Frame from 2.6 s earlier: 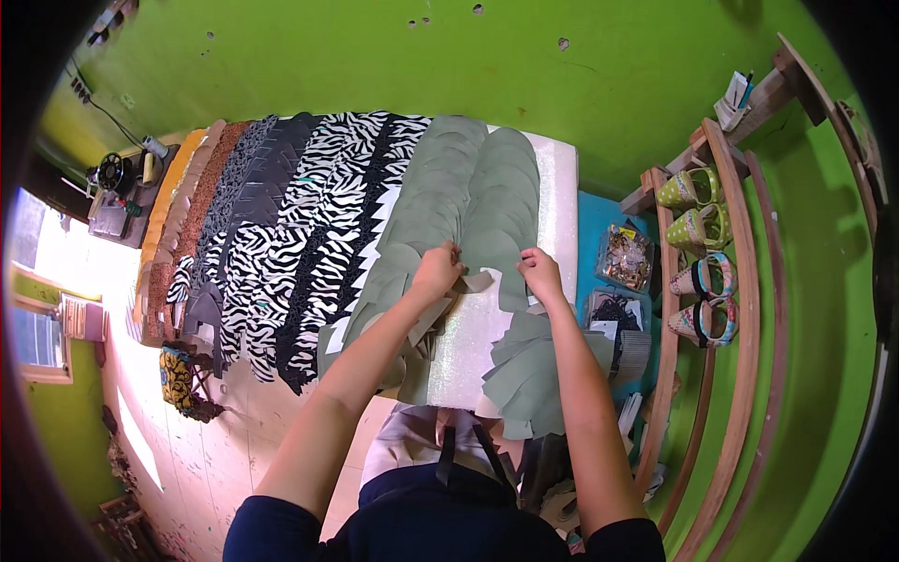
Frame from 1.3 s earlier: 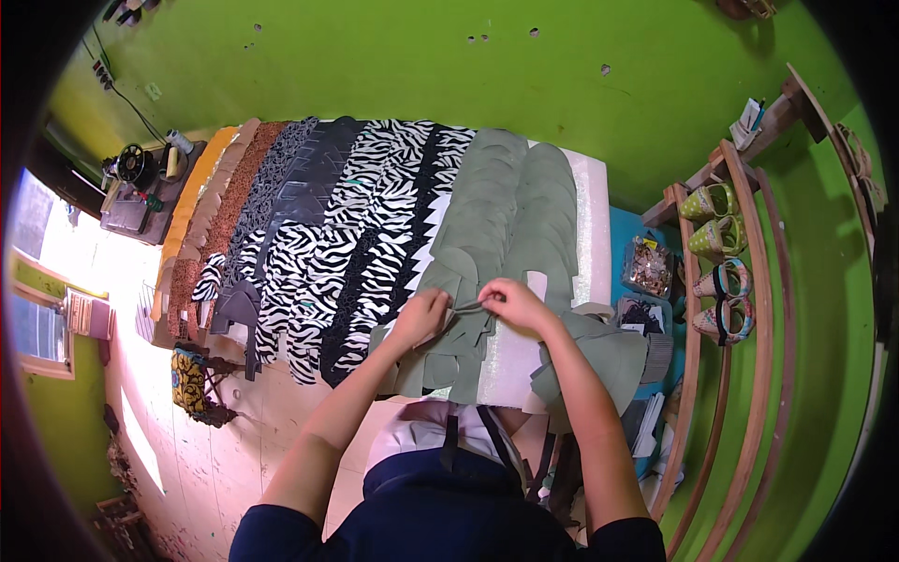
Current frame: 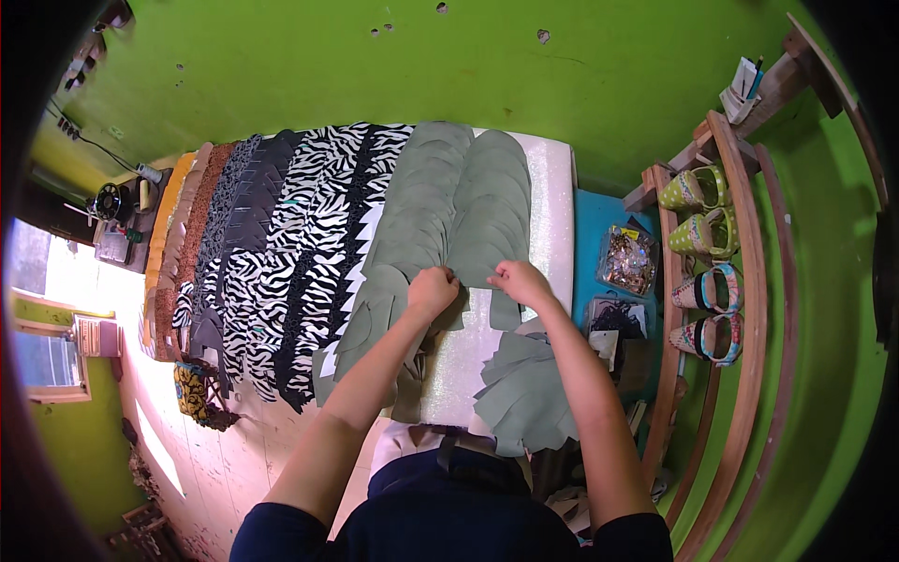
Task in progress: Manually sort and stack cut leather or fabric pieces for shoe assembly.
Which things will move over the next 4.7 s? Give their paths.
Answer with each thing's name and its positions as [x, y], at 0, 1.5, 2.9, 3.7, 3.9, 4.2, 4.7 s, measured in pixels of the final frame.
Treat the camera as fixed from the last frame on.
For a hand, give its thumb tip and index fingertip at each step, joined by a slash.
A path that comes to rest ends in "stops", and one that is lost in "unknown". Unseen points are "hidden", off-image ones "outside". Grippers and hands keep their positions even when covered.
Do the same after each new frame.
stack of green leather cutouts: [530, 389] [530, 389] [530, 389] [547, 404] [546, 399] [549, 396] [539, 390]
left hand: [458, 281]/[449, 280] [463, 307]/[460, 290] [469, 304]/[468, 297] [496, 383]/[487, 357] [497, 387]/[485, 359] [514, 403]/[518, 372] [504, 402]/[504, 361]
right hand: [490, 280]/[501, 280] [561, 292]/[564, 291] [512, 272]/[519, 260] [532, 381]/[551, 362] [521, 405]/[536, 385] [517, 410]/[527, 388] [563, 370]/[587, 349]

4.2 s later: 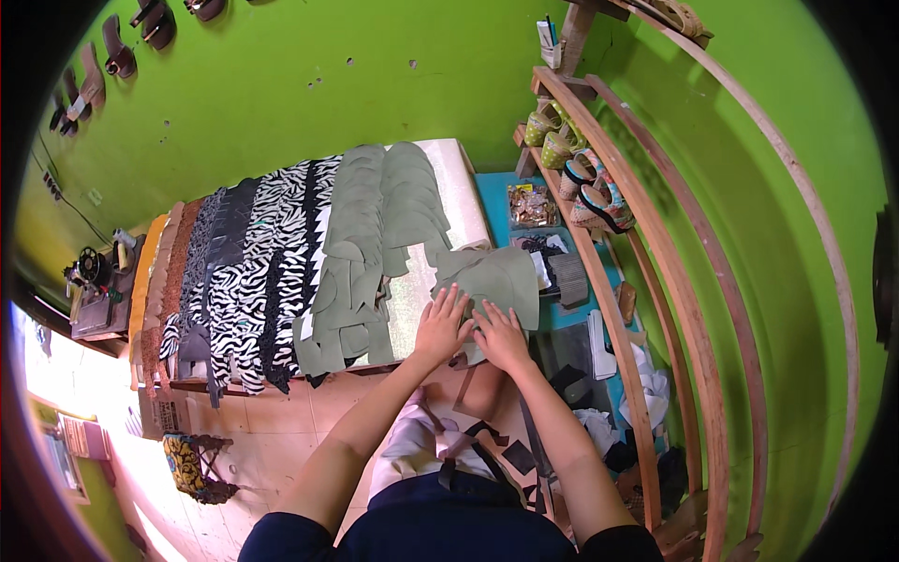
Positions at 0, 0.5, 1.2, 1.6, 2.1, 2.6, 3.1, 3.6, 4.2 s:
stack of green leather cutouts: [487, 289] [484, 303] [481, 299] [479, 277] [463, 287] [485, 252] [568, 206] [694, 221] [687, 242]
left hand: [469, 322]/[461, 293] [463, 331]/[450, 300] [452, 324]/[446, 307] [426, 271]/[411, 232] [445, 294]/[439, 264] [455, 254]/[447, 237] [527, 187]/[528, 187] [686, 192]/[673, 177] [669, 213]/[653, 194]
right hand: [475, 332]/[476, 311] [501, 289]/[518, 275] [493, 300]/[497, 276] [497, 280]/[491, 248] [466, 280]/[463, 250] [505, 245]/[505, 224] [591, 201]/[596, 179] [717, 218]/[712, 223] [702, 237]/[712, 247]

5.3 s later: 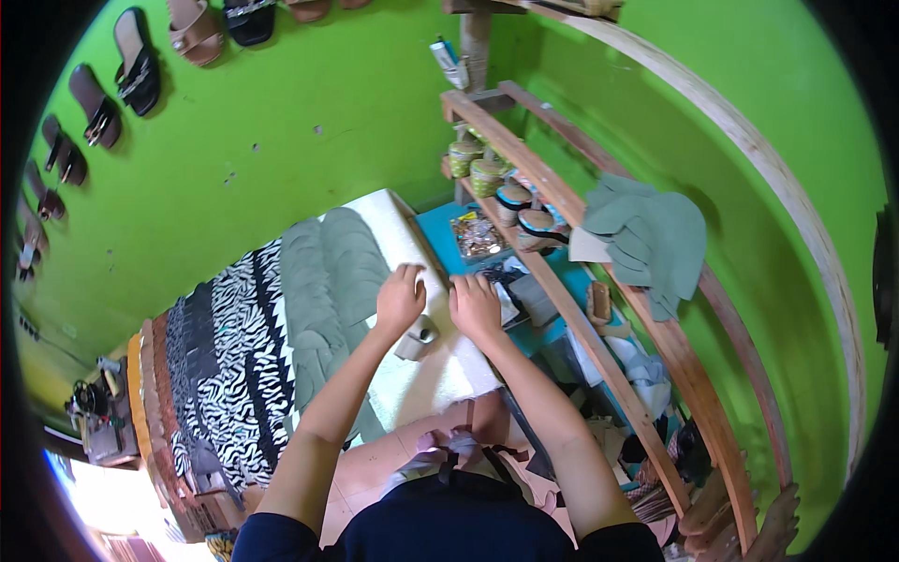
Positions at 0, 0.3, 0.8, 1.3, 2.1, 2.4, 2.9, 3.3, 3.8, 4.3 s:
green U-shaped leather upper: [417, 339] [415, 339] [385, 358] [369, 332] [379, 333] [368, 319] stops
left hand: [422, 284]/[423, 270] [408, 337]/[406, 332] [395, 337]/[400, 343] [374, 337]/[377, 337] [367, 346]/[363, 348] [359, 339]/[354, 338] [382, 347]/[367, 327] [381, 350]/[365, 334] [314, 389]/[297, 376] [307, 393]/[306, 392]
right hand: [455, 294]/[456, 280] [420, 340]/[425, 313] [405, 349]/[401, 341] [381, 325]/[383, 319] [404, 321]/[408, 319] [394, 312]/[395, 307] [385, 341]/[378, 320] [385, 342]/[380, 320] [357, 370]/[335, 367] [335, 379]/[328, 374]

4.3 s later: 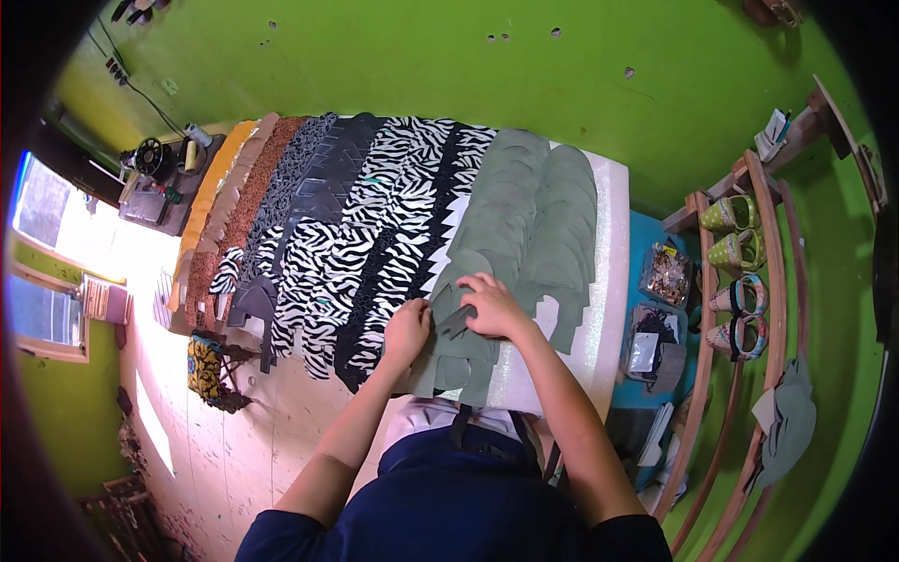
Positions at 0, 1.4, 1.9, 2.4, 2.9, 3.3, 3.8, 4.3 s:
small green leather cutout: [452, 306] [443, 287] [444, 282] [447, 282] [444, 282] [449, 278] [461, 284] [458, 288]
left hand: [428, 310]/[426, 306] [431, 287]/[427, 285] [427, 287]/[425, 285] [427, 288]/[423, 286] [426, 288]/[424, 288] [423, 285]/[421, 283] [431, 290]/[428, 288] [443, 295]/[437, 277]
right hand: [470, 318]/[466, 307] [473, 299]/[460, 285] [475, 296]/[459, 279] [477, 294]/[462, 283] [469, 291]/[462, 287] [476, 282]/[476, 278] [479, 275]/[473, 271] [476, 303]/[479, 278]

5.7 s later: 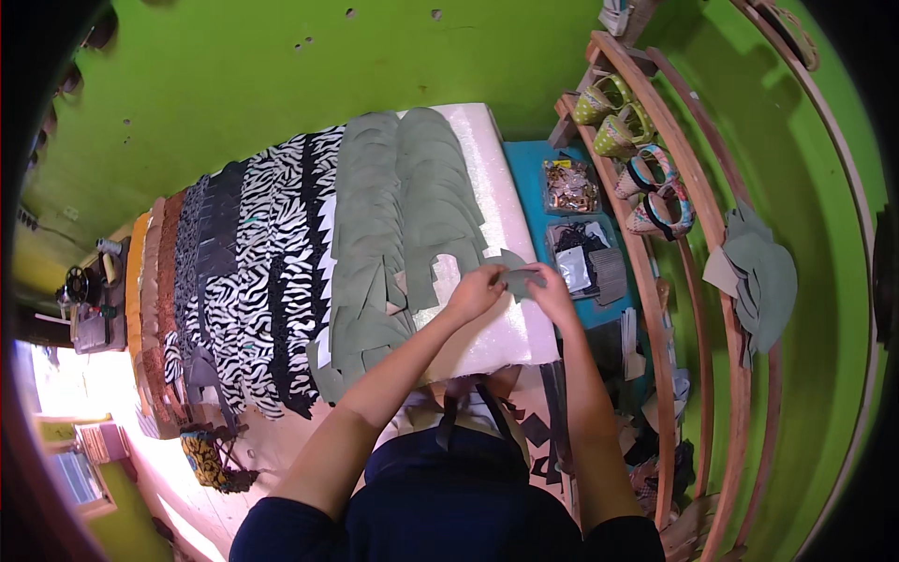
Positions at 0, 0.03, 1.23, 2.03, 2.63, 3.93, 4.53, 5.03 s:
small green leather cutout with beige underside: hidden hidden [370, 276] [383, 272] [423, 265] [412, 282] [415, 265] [461, 257]
small green leather cutout: hidden hidden hidden hidden hidden hidden [382, 282] [403, 255]
left hand: [501, 285]/[501, 271] [500, 284]/[500, 268] [350, 284]/[347, 278] [369, 270]/[371, 256] [395, 296]/[392, 282] unknown
right hand: [524, 285]/[522, 268] [528, 282]/[528, 263] [384, 279]/[389, 248] [376, 269]/[378, 249] [417, 261]/[419, 251] [416, 278]/[412, 262] [420, 257]/[415, 241] [472, 250]/[469, 230]

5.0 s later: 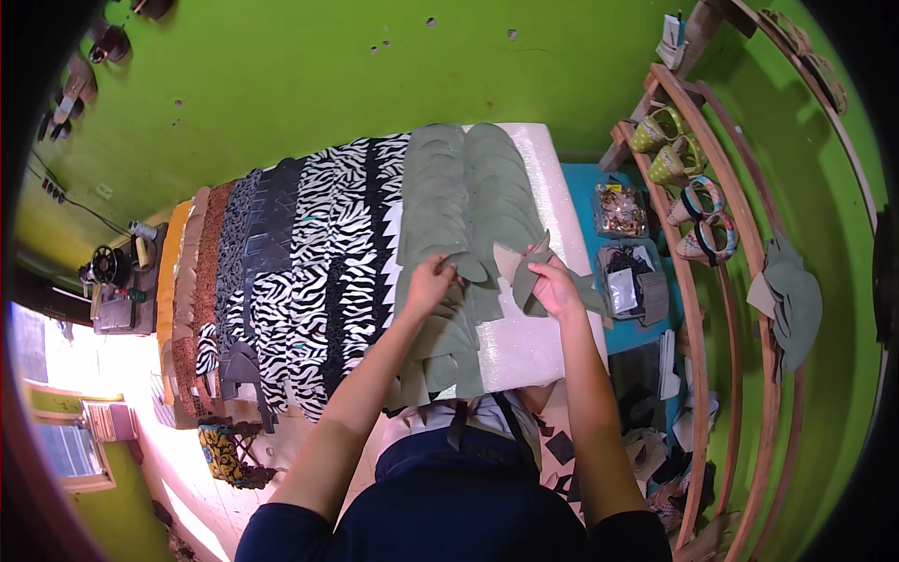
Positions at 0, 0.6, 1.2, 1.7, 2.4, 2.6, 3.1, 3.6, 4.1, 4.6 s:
small green leather cutout with beige underside: [523, 271] [585, 296] [563, 288] [585, 297] [585, 297] [585, 297] [585, 297] [583, 292] [578, 295] [587, 290]
small green leather cutout: [464, 266] hidden hidden [433, 285] [438, 273] [474, 247] [537, 306] [577, 324] [581, 329] [551, 320]
left hand: [456, 266]/[456, 258] [570, 302]/[575, 303] [520, 302]/[515, 293] [428, 305]/[425, 284] [428, 309]/[415, 282] [422, 304]/[420, 288] [519, 307]/[525, 293] [557, 331]/[563, 318] [567, 337]/[562, 321] [538, 327]/[533, 318]
right hand: [536, 265]/[533, 246] [591, 293]/[588, 281] [552, 282]/[555, 260] [442, 295]/[436, 273] [452, 274]/[457, 265] [482, 251]/[482, 243] [558, 309]/[557, 302] [590, 295]/[588, 281] [593, 296]/[595, 277] [554, 324]/[552, 307]

